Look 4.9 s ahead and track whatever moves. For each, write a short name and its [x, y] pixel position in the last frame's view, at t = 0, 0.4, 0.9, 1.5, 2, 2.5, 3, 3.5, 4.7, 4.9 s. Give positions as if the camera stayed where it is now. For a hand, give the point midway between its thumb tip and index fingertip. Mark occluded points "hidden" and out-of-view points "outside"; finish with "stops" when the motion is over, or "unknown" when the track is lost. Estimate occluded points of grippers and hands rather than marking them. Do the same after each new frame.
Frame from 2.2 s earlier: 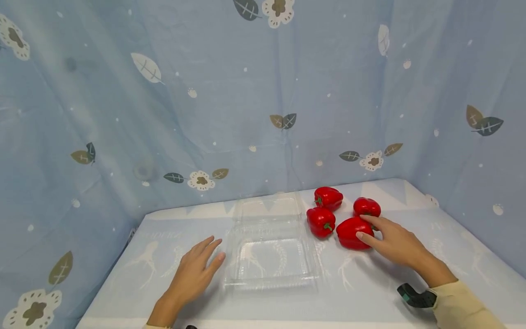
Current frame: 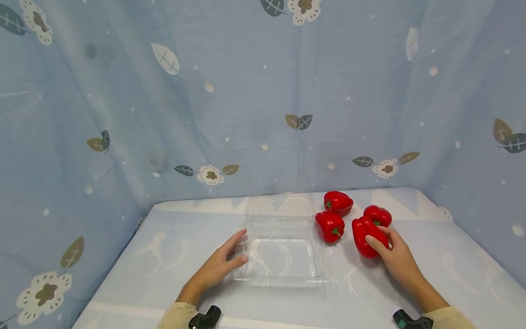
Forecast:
red bell pepper: [369, 237] [362, 231] [342, 221] [324, 213] [310, 218] [302, 224] [303, 229] [299, 233] [298, 238] [299, 238]
right hand: [370, 233] [363, 225] [340, 213] [321, 205] [305, 212] [299, 219] [300, 226] [294, 230] [293, 239] [293, 238]

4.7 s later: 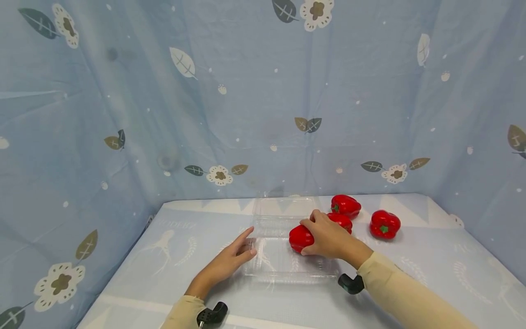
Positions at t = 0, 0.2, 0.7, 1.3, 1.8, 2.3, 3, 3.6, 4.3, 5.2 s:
red bell pepper: [339, 225] [339, 225] [339, 225] [339, 225] [339, 225] [339, 225] [339, 225] [340, 228] [344, 225] [350, 220]
right hand: [300, 240] [299, 239] [302, 236] [303, 238] [307, 228] [332, 211] [338, 217] [333, 223] [340, 217] [344, 213]

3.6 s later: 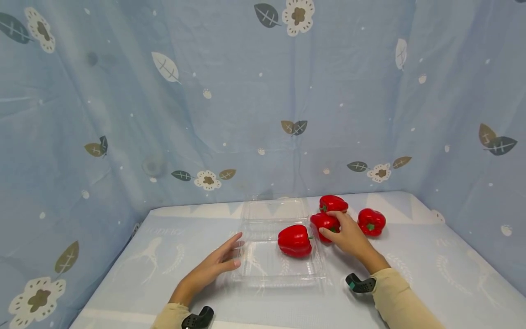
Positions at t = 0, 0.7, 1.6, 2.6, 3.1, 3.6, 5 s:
red bell pepper: [325, 228] [328, 224] [329, 219] [324, 219] [319, 213] [309, 211] [277, 218]
right hand: [321, 223] [328, 217] [331, 213] [325, 211] [320, 207] [311, 205] [279, 211]

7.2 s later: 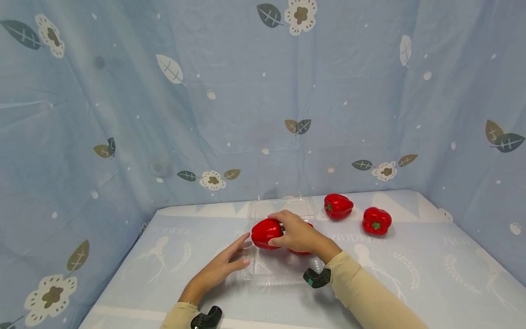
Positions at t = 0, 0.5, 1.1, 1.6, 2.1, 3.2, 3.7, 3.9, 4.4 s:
right hand: [266, 230] [263, 236] [264, 238] [267, 238] [268, 240] [309, 214] [347, 201] [366, 198] [385, 205]

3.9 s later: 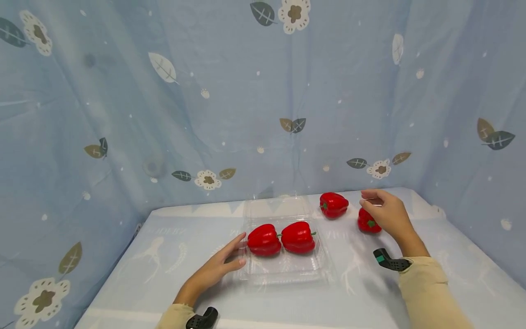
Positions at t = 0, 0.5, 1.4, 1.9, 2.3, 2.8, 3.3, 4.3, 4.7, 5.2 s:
red bell pepper: [370, 220] [370, 220] [372, 220] [372, 219] [369, 210] [363, 209] [358, 209] [338, 211] [324, 218] [314, 228]
right hand: [361, 196] [379, 203] [369, 209] [368, 211] [373, 202] [367, 200] [361, 199] [342, 204] [328, 209] [317, 221]

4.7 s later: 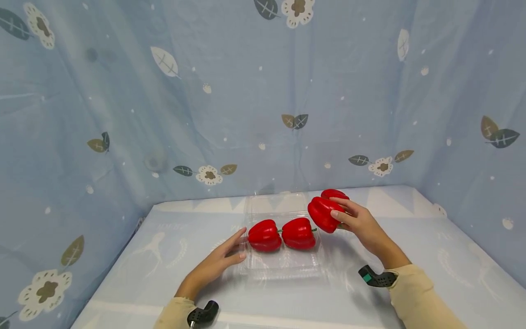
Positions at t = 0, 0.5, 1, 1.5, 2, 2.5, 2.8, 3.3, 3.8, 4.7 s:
red bell pepper: [325, 215] [315, 224] [313, 229] [310, 234] [305, 238] [304, 244] [304, 246] [302, 250] stops
right hand: [329, 206] [318, 218] [316, 221] [311, 226] [307, 234] [304, 240] [304, 243] [302, 248] stops

